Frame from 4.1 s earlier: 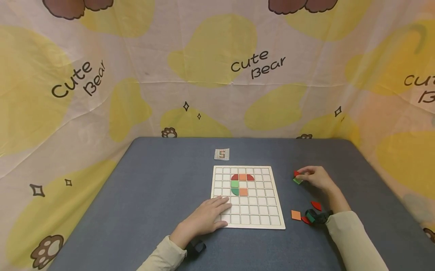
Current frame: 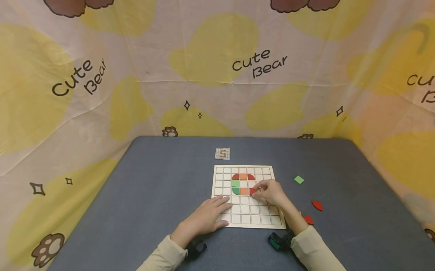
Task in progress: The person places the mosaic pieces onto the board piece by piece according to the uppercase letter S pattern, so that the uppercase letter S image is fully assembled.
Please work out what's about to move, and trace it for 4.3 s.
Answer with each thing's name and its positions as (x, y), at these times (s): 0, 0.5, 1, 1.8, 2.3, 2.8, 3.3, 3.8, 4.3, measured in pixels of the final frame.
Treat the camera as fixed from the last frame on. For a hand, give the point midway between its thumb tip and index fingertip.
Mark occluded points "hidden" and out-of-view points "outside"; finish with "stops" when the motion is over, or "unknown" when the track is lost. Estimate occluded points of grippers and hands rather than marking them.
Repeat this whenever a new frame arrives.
right hand: (251, 193) (250, 193) (251, 193) (263, 188) (276, 184) (289, 180) (297, 179) (300, 182) (300, 184)

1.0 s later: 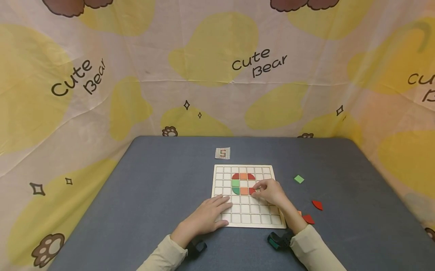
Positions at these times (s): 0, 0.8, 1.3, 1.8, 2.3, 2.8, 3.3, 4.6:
light green square mosaic piece: (299, 179) (299, 179) (299, 179) (299, 179) (299, 178) (299, 179) (299, 179) (289, 178)
right hand: (250, 193) (263, 187) (276, 184) (289, 179) (297, 179) (300, 181) (300, 183) (290, 181)

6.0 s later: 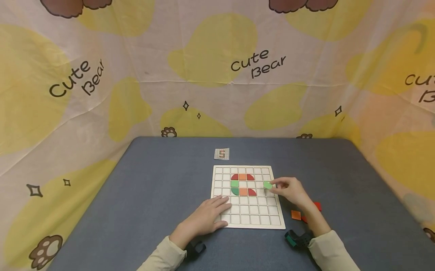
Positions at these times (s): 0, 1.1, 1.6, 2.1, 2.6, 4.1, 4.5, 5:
light green square mosaic piece: (268, 185) (256, 196) (254, 200) stops
right hand: (268, 188) (256, 198) (254, 201) (253, 202) (254, 202) (257, 200) (264, 197) (277, 196)

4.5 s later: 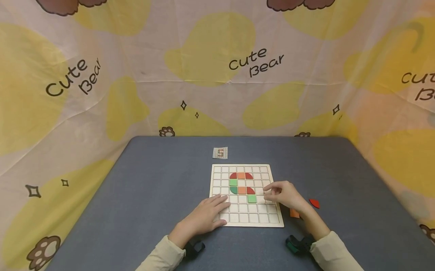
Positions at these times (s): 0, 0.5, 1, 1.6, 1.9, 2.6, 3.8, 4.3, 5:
red quarter-circle mosaic piece: (306, 217) (306, 217) (306, 217) (306, 217) (306, 217) (306, 217) (304, 216) (303, 211) (291, 206)
right hand: (262, 195) (276, 194) (287, 199) (297, 207) (301, 212) (305, 219) (300, 218) (300, 213) (288, 208)

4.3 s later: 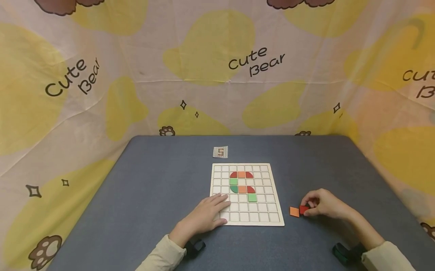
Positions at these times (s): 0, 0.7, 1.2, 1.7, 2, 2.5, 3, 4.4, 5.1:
red quarter-circle mosaic piece: (304, 210) (291, 205) (284, 203) (278, 202) (274, 201) (269, 202) (263, 202) (255, 207) (254, 207)
right hand: (301, 212) (289, 207) (282, 205) (276, 204) (272, 203) (267, 204) (261, 205) (253, 210) (252, 209)

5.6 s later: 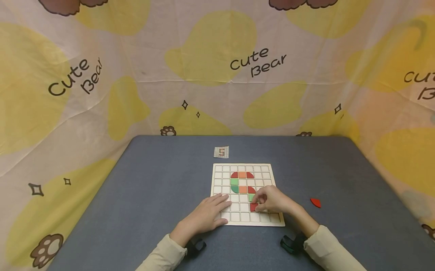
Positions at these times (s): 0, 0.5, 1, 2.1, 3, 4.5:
right hand: (253, 209) (252, 208) (253, 208) (274, 206) (290, 207) (292, 211)

